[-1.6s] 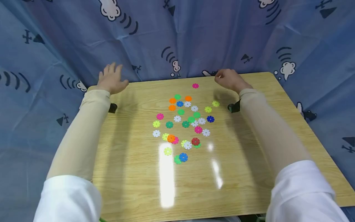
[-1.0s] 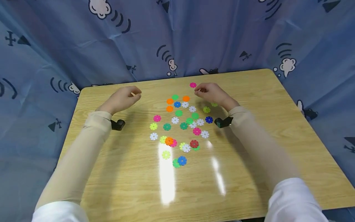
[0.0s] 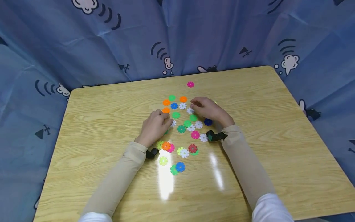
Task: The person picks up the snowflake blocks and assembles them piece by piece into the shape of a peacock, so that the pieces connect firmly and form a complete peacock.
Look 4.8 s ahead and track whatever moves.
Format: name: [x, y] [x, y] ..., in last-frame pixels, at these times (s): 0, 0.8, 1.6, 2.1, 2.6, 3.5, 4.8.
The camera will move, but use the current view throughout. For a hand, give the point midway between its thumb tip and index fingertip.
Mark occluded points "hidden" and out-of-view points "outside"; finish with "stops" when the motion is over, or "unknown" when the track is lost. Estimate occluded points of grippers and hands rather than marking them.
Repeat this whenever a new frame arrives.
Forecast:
light green snowflake block: [176, 115] [175, 117] [147, 129] [151, 132] [157, 121] [159, 121] [161, 122]
white snowflake block: [190, 111] [190, 111] [190, 111] [190, 111] [191, 109] [167, 115] [166, 118]
left hand: [177, 120] [182, 118] [153, 128] [159, 131] [165, 119] [165, 123] [166, 123]
right hand: [197, 104] [197, 106] [195, 110] [196, 110] [196, 108] [175, 115] [173, 118]

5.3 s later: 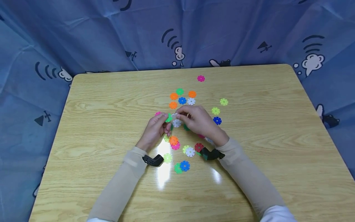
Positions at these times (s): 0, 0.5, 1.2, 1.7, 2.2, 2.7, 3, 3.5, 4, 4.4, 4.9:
white snowflake block: [175, 115] [175, 117] [172, 117] [172, 117] [172, 120] stops
white snowflake block: [177, 123] [177, 123] [177, 123] [177, 123] [177, 123] [177, 123] [177, 123] [179, 125] [179, 115] [176, 116] [176, 117]
right hand: [182, 117] [182, 119] [179, 120] [179, 120] [182, 115] [185, 121] [184, 123] [185, 125] [185, 114] [184, 117] [182, 118]

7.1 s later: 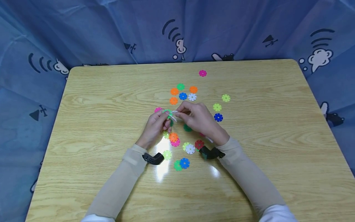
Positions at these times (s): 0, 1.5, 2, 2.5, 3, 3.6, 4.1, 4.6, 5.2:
right hand: [183, 115] [184, 109] [184, 111] [184, 111] [184, 111] [183, 113] [181, 114] [179, 115] [192, 106]

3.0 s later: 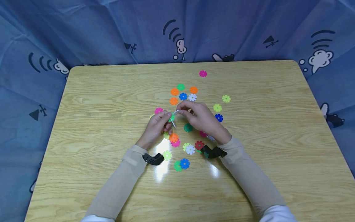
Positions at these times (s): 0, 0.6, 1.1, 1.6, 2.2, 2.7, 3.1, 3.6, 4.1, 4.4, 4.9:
white snowflake block: [177, 112] [176, 112] [176, 112] [175, 114] [175, 115] [173, 114] [174, 117] [175, 118] [178, 121] stops
dark green snowflake block: [188, 128] [188, 128] [188, 128] [188, 128] [188, 128] [188, 127] [189, 120] [191, 114] [182, 110] [180, 114] [177, 116]
right hand: [184, 112] [184, 113] [181, 114] [180, 115] [192, 107] [190, 126] [193, 121] [194, 114] [188, 111] [187, 115] [184, 115]

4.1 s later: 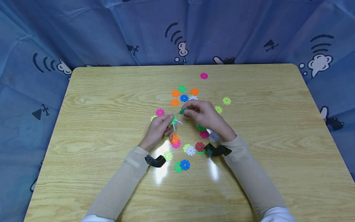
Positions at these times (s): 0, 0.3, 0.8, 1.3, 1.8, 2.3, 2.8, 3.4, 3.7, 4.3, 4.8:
dark green snowflake block: [183, 111] [181, 115] [178, 116] [176, 117] [173, 117] [174, 116] [175, 117] [174, 117] [173, 116] [177, 118] [177, 118]
right hand: [189, 112] [188, 116] [185, 116] [184, 117] [181, 118] [182, 117] [184, 117] [183, 117] [182, 115] [201, 105] [207, 108]

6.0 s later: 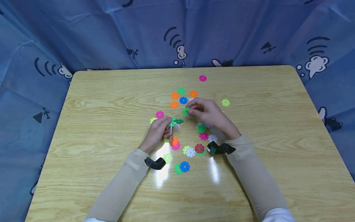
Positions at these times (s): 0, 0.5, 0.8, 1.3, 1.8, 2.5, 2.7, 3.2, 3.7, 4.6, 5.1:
white snowflake block: [171, 130] [173, 132] [171, 132] [170, 130] [171, 131] [171, 129] [170, 129] [168, 129] [165, 129] [162, 127] [164, 130]
white snowflake block: [178, 126] [179, 129] [178, 130] [177, 129] [178, 129] [177, 126] [177, 127] [175, 128] [172, 131] [168, 128] [170, 131]
dark green snowflake block: [179, 121] [182, 124] [182, 124] [181, 125] [180, 124] [180, 121] [180, 122] [178, 122] [177, 126] stops
light green snowflake block: [186, 112] [179, 119] [179, 119] [178, 119] [175, 119] [177, 117] [177, 117] [176, 118] [178, 120] [175, 119] [178, 122]
right hand: [194, 110] [188, 117] [187, 118] [186, 118] [183, 118] [185, 116] [185, 117] [184, 118] [183, 121] [183, 128] [186, 120]

